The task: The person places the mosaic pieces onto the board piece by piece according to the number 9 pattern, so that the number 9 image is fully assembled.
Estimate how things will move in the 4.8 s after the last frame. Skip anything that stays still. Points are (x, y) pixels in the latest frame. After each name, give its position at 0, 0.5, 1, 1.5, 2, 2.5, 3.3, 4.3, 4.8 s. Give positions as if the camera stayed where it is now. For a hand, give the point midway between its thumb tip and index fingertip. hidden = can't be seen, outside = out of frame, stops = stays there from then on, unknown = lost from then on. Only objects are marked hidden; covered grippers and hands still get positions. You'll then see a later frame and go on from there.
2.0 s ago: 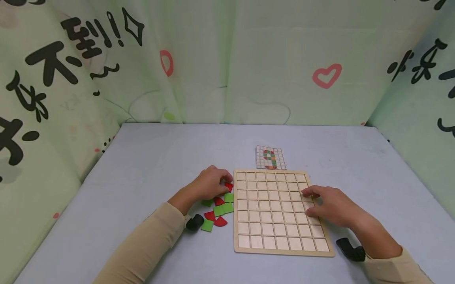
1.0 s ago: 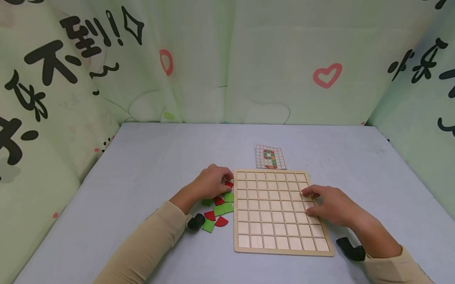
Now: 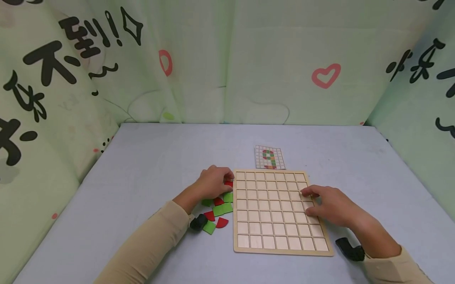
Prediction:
red quarter-circle tile: (229, 184) (229, 184) (228, 183) (227, 184) (227, 182) (227, 182) (227, 181) (243, 181) (252, 181)
left hand: (242, 183) (241, 184) (239, 181) (238, 181) (239, 180) (239, 180) (238, 180) (254, 180) (262, 181)

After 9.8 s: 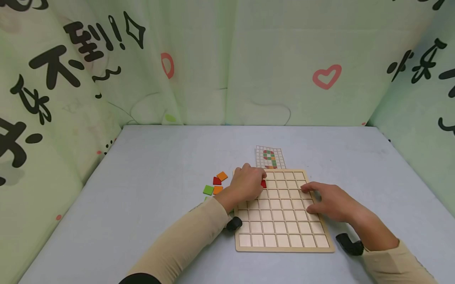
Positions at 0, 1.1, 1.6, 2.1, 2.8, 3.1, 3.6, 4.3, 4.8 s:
left hand: (272, 181) (254, 176) (240, 174) (232, 173) stops

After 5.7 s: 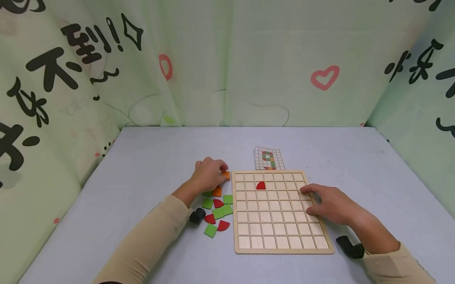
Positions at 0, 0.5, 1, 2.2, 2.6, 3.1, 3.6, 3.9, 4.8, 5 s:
orange square tile: (226, 175) (235, 176) (243, 176) (265, 178) (269, 178) (271, 180) (271, 182) stops
left hand: (236, 174) (245, 173) (253, 173) (273, 175) (278, 175) (278, 177) (280, 180) stops

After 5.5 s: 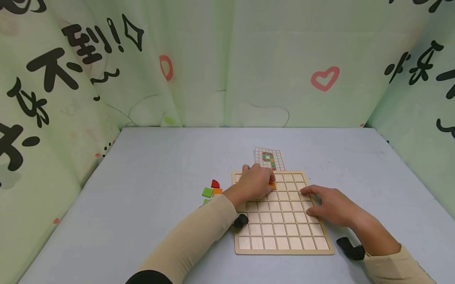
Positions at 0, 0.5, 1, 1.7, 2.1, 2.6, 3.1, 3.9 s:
left hand: (282, 183) (280, 183) (277, 182) (269, 179) (257, 180) (245, 179) (235, 181) (225, 181)

